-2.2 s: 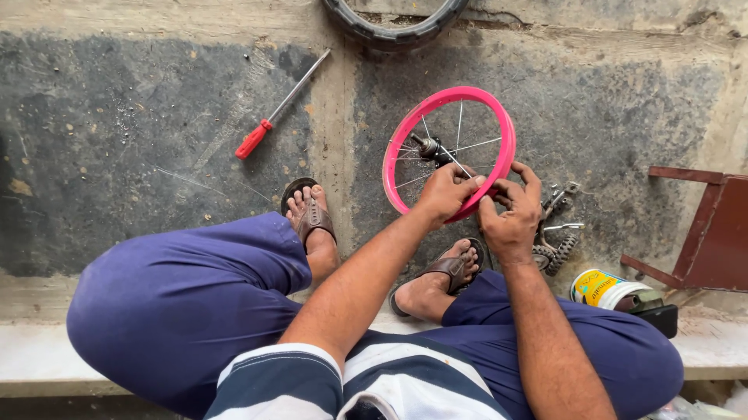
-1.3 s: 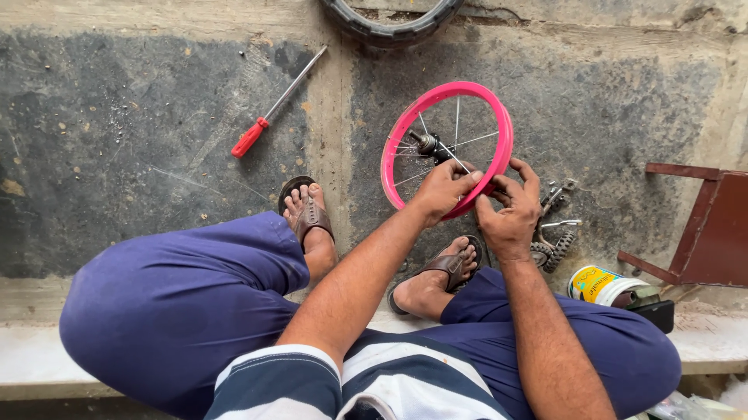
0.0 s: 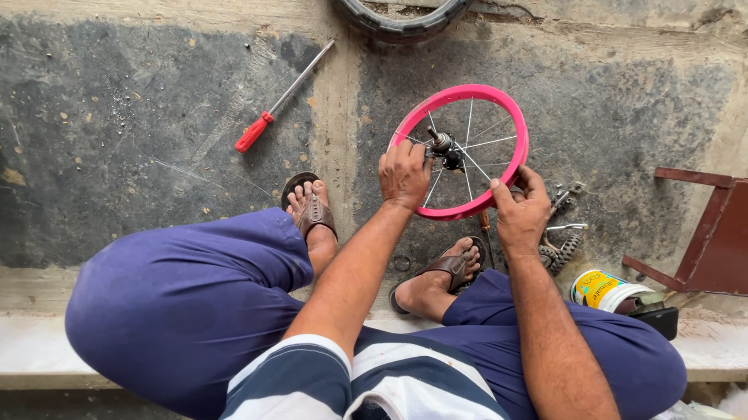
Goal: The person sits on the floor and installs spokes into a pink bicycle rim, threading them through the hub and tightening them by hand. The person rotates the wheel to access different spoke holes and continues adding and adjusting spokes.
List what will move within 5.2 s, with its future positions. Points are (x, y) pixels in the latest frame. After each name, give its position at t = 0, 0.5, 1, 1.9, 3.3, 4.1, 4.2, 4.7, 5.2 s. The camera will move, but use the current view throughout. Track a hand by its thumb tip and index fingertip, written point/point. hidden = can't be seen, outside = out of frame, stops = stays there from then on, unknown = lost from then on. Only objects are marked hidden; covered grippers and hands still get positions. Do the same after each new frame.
left hand: (432, 160)/(421, 155) (427, 153)/(425, 152) (418, 169)/(420, 165) (450, 199)/(449, 200) (468, 178)/(469, 181) (464, 171)/(468, 175) (464, 171)/(468, 175) (465, 171)/(467, 175) (471, 168)/(473, 172)
right hand: (496, 181)/(515, 165) (498, 180)/(515, 165) (495, 175)/(513, 159) (498, 172)/(508, 157) (491, 204)/(500, 197) (485, 189)/(494, 185) (485, 189)/(495, 185) (485, 189)/(494, 180) (489, 187)/(495, 176)

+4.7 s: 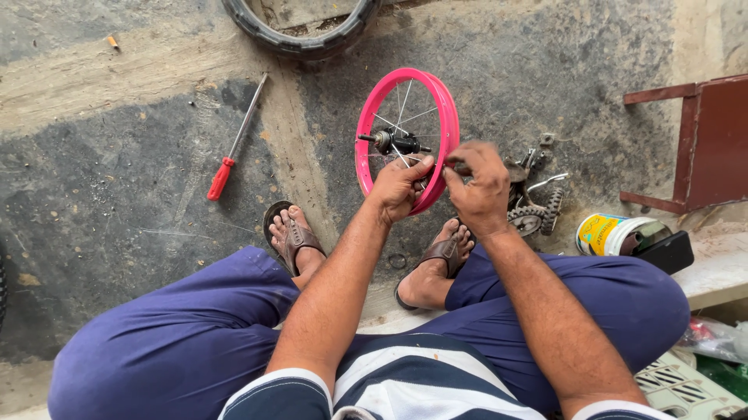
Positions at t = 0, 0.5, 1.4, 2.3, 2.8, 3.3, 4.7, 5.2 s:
pink bicycle wheel with hub and spokes: (407, 141) (407, 138) (408, 141) (408, 159) (409, 158) (406, 157) (406, 157) (413, 157)
left hand: (428, 157)/(432, 160) (434, 152)/(438, 155) (434, 157)/(440, 159) (441, 184)/(433, 179) (438, 187)/(433, 178) (437, 182)/(432, 177) (438, 183)/(434, 174) (430, 188)/(434, 168)
right hand: (445, 170)/(451, 158) (449, 167)/(451, 155) (450, 172)/(453, 156) (506, 172)/(521, 154) (507, 181)/(509, 171) (494, 167)/(494, 165) (482, 161)/(482, 154) (456, 175)/(463, 169)

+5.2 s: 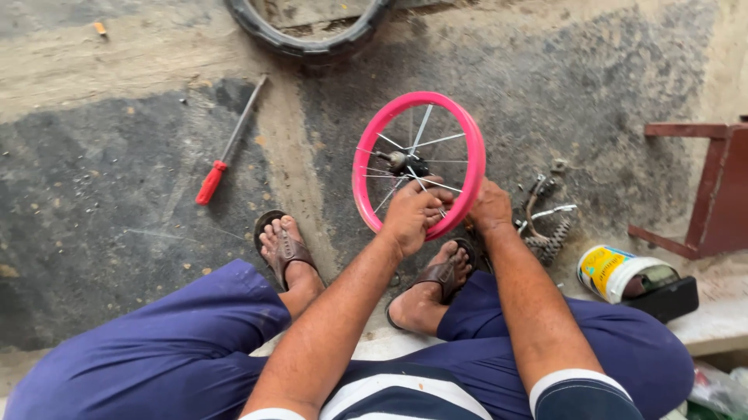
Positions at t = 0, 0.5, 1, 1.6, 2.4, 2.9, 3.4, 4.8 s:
pink bicycle wheel with hub and spokes: (418, 165) (424, 153) (419, 141) (411, 144) (409, 148) (410, 150) (402, 149) (404, 163)
left hand: (434, 201)/(440, 180) (445, 184)/(437, 174) (439, 169)/(444, 170) (432, 155)/(437, 165) (432, 158)/(434, 169) (432, 166)/(441, 169) (419, 162)/(433, 167) (429, 188)/(438, 187)
right hand: (462, 187)/(469, 180) (477, 142)/(471, 143) (484, 117)/(491, 117) (463, 181)/(461, 171) (446, 182)/(446, 174) (444, 186)/(448, 174) (492, 155)/(497, 152) (547, 167)/(554, 172)

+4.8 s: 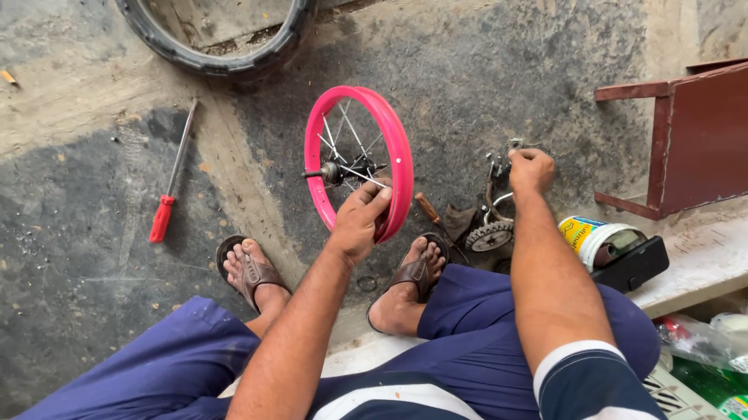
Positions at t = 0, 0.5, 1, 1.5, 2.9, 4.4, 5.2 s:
pink bicycle wheel with hub and spokes: (358, 165) (358, 165) (357, 168) (371, 154) (385, 145) (384, 154) (383, 146)
left hand: (386, 187)/(397, 183) (383, 184)/(397, 185) (386, 187)/(399, 190) (413, 172)/(425, 173) (379, 168)/(371, 170) (395, 181)/(395, 183) (407, 169)/(405, 166)
right hand: (509, 143)/(516, 147) (515, 141)/(513, 139) (487, 140)/(495, 136) (491, 112)/(495, 116) (427, 128)/(433, 141) (444, 103)/(435, 126) (459, 155)/(457, 153)

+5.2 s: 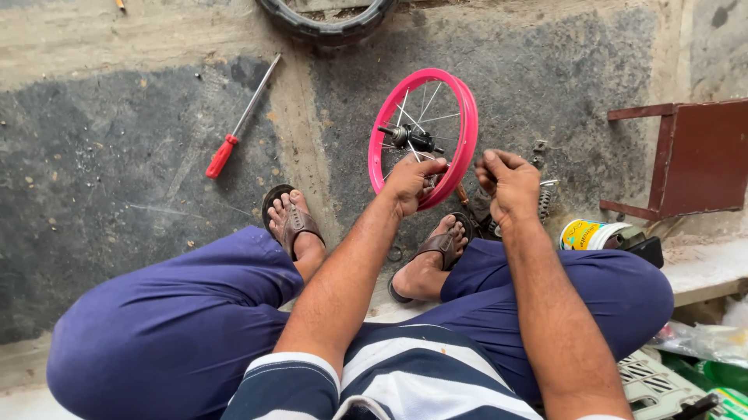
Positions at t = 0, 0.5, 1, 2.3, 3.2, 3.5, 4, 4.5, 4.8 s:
left hand: (441, 162)/(439, 161) (443, 161)/(435, 156) (436, 155)/(435, 155) (436, 155)/(434, 153) (443, 154)/(438, 148) (443, 155)/(438, 152) (448, 148)/(443, 147) (453, 142)/(446, 143) (448, 137)/(439, 135)
right hand: (490, 155)/(488, 154) (483, 171)/(483, 159) (464, 170)/(463, 167) (457, 165)/(462, 155) (458, 163)/(464, 154) (461, 169)/(467, 156) (459, 168)/(469, 150) (452, 167)/(462, 149) (448, 165)/(458, 148)

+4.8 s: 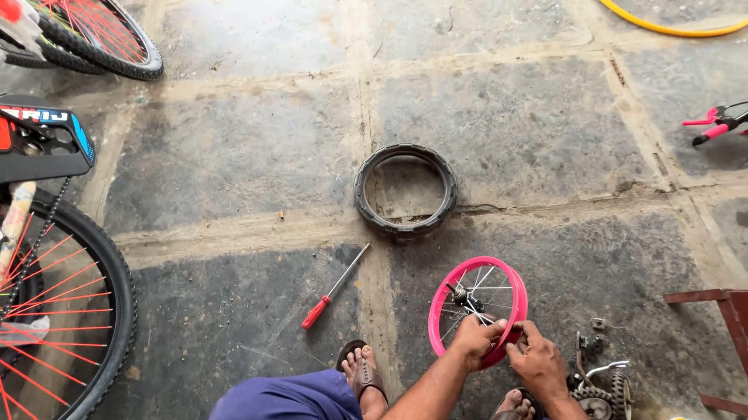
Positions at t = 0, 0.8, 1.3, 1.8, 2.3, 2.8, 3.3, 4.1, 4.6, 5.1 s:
left hand: (505, 317)/(497, 315) (506, 320)/(504, 325) (499, 326)/(496, 321) (504, 327)/(501, 324) (482, 325)/(479, 331) (496, 342)/(496, 341) (496, 332)/(494, 329) (500, 331)/(498, 330) (508, 330)/(506, 327) (514, 331)/(512, 325)
right hand: (508, 344)/(516, 328) (515, 333)/(515, 333) (532, 332)/(531, 327) (521, 334)/(516, 327) (528, 321)/(525, 314) (543, 319)/(545, 320) (517, 346)/(515, 344) (511, 344)/(512, 338) (513, 343)/(517, 334) (547, 335)/(541, 331)

